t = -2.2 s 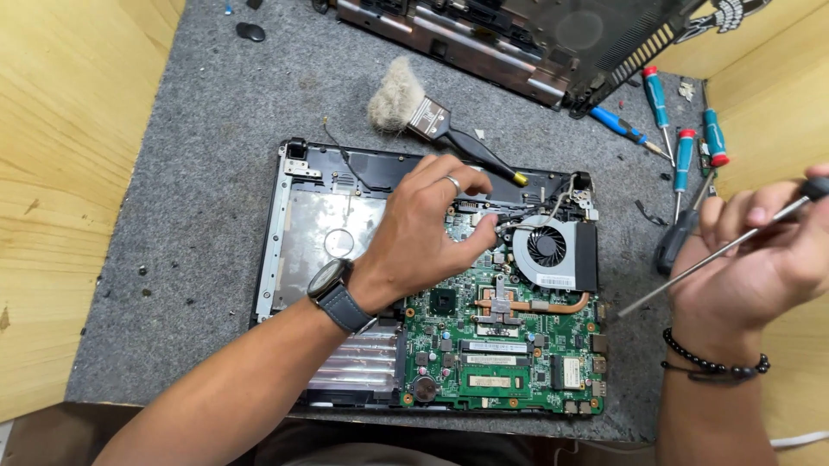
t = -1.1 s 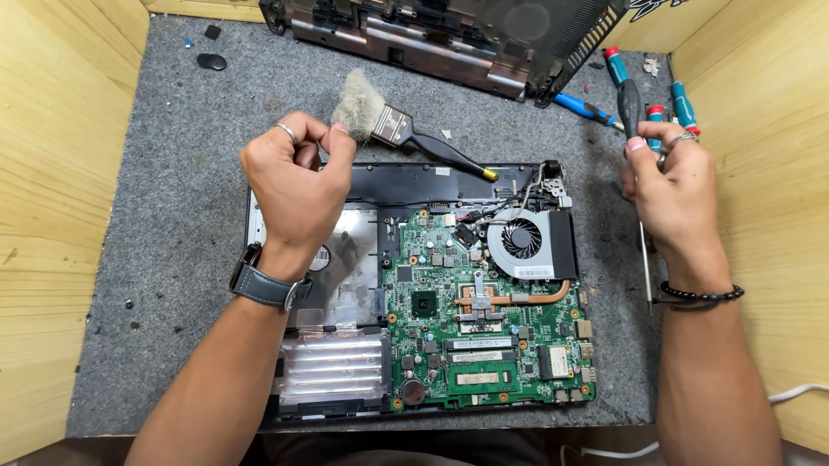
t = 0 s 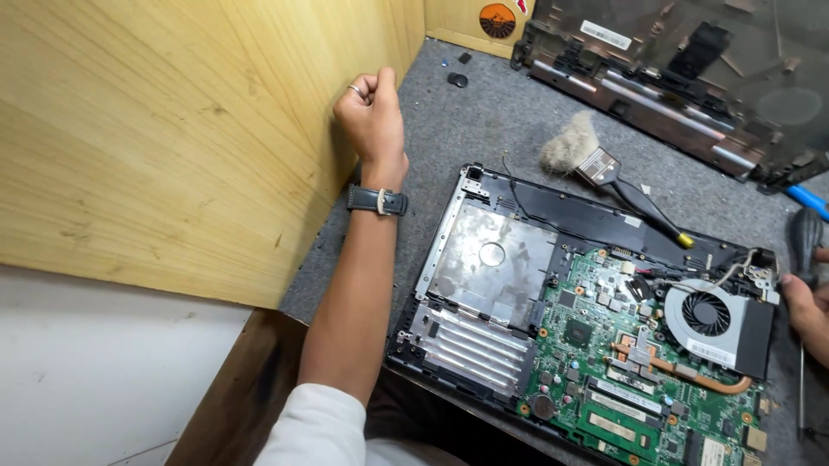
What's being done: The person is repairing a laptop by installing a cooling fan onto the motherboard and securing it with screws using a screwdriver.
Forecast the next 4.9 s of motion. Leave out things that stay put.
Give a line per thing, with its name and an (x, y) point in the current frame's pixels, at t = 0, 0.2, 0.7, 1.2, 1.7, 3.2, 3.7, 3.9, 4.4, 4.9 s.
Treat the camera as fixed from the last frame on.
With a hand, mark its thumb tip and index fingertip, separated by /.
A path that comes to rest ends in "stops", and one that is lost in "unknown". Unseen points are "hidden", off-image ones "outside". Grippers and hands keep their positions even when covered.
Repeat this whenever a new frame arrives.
thin black antenna wire: (551, 227) (551, 227) (552, 229) (596, 226) (588, 206) (570, 237) stops
left hand: (387, 79)/(378, 110) (398, 88)/(391, 114) (499, 193)/(516, 167) (521, 157)/(523, 162) (515, 130)/(517, 135) (313, 262)/(321, 271) (356, 256)/(353, 234) (333, 260)/(331, 243) (351, 276)/(355, 277) (456, 399)/(456, 394)
right hand: (791, 270)/(812, 251) (787, 269)/(795, 262) (790, 278)/(814, 260) (790, 287)/(819, 329) (786, 287)/(813, 329) unknown

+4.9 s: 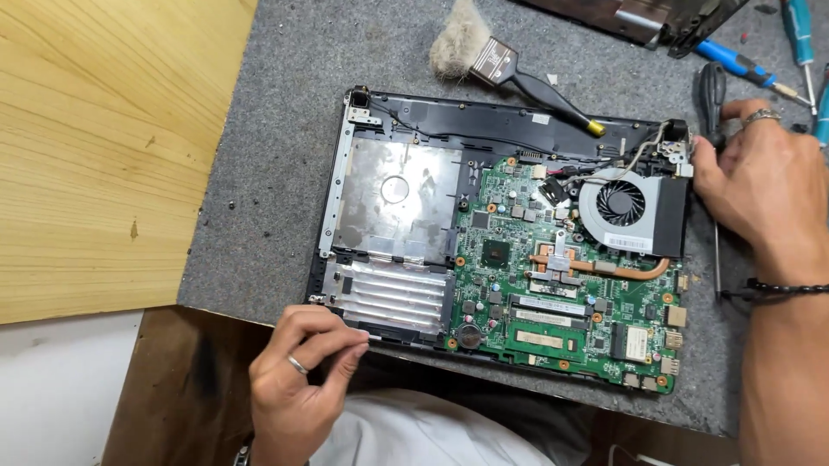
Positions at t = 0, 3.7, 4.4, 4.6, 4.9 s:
tiny black screw: hidden (263, 232) (263, 232) (267, 232) (241, 221)
left hand: (365, 339)/(363, 335) (259, 303)/(236, 277) (271, 252)/(247, 224) (275, 237)/(273, 228) (253, 230)/(244, 218)

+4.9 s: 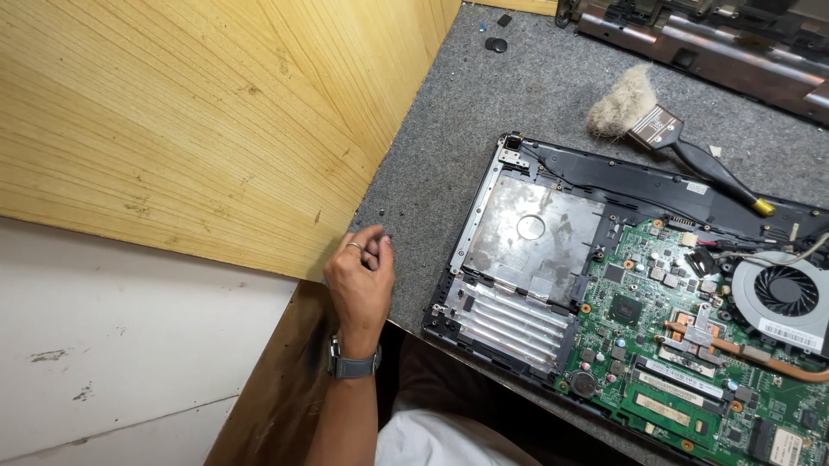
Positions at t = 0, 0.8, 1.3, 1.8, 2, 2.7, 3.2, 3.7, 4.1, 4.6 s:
tiny black screw: (385, 233) (378, 216) (387, 220) (386, 231) (497, 335) (707, 459) (711, 464) (701, 456) (690, 453) hidden
left hand: (387, 242)/(383, 231) (369, 219)/(371, 220) (379, 215)/(377, 220) (381, 232)/(376, 225) (484, 343)/(487, 342) (703, 458)/(705, 464) (694, 451)/(706, 464) (690, 458)/(702, 452) (647, 454)/(669, 448) (646, 464)/(686, 456)

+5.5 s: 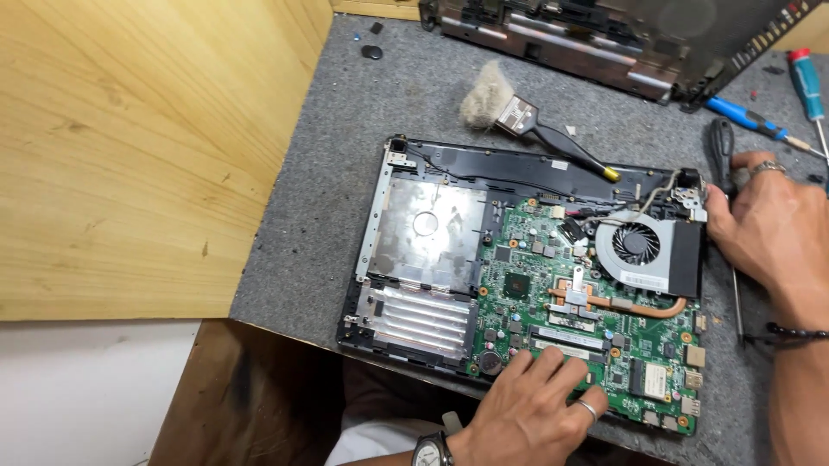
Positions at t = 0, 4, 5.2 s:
long black-handled screwdriver: (728, 236) (753, 226) outside
left hand: (597, 424)/(590, 398) (312, 252)/(305, 258) (317, 265)/(324, 241)
right hand: (712, 186)/(736, 171) (732, 176)/(748, 158) outside

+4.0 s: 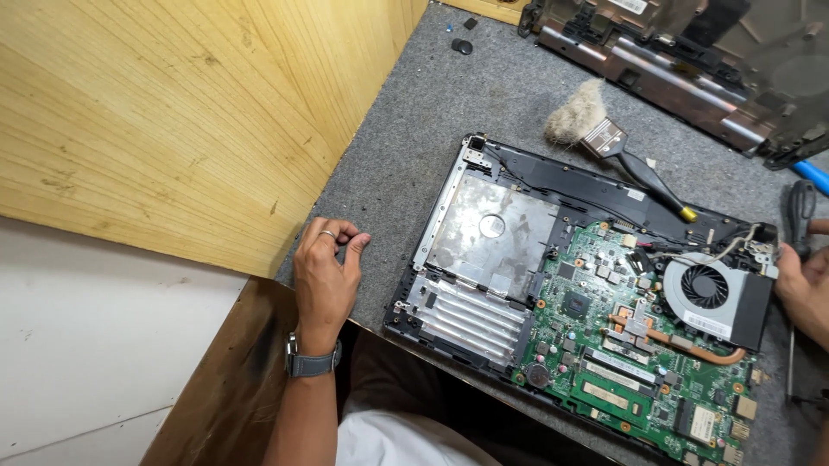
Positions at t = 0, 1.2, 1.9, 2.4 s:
long black-handled screwdriver: (794, 293) outside outside outside
left hand: (366, 234)/(357, 239) (368, 248)/(380, 226) stops
right hand: (783, 240)/(803, 226) outside outside outside

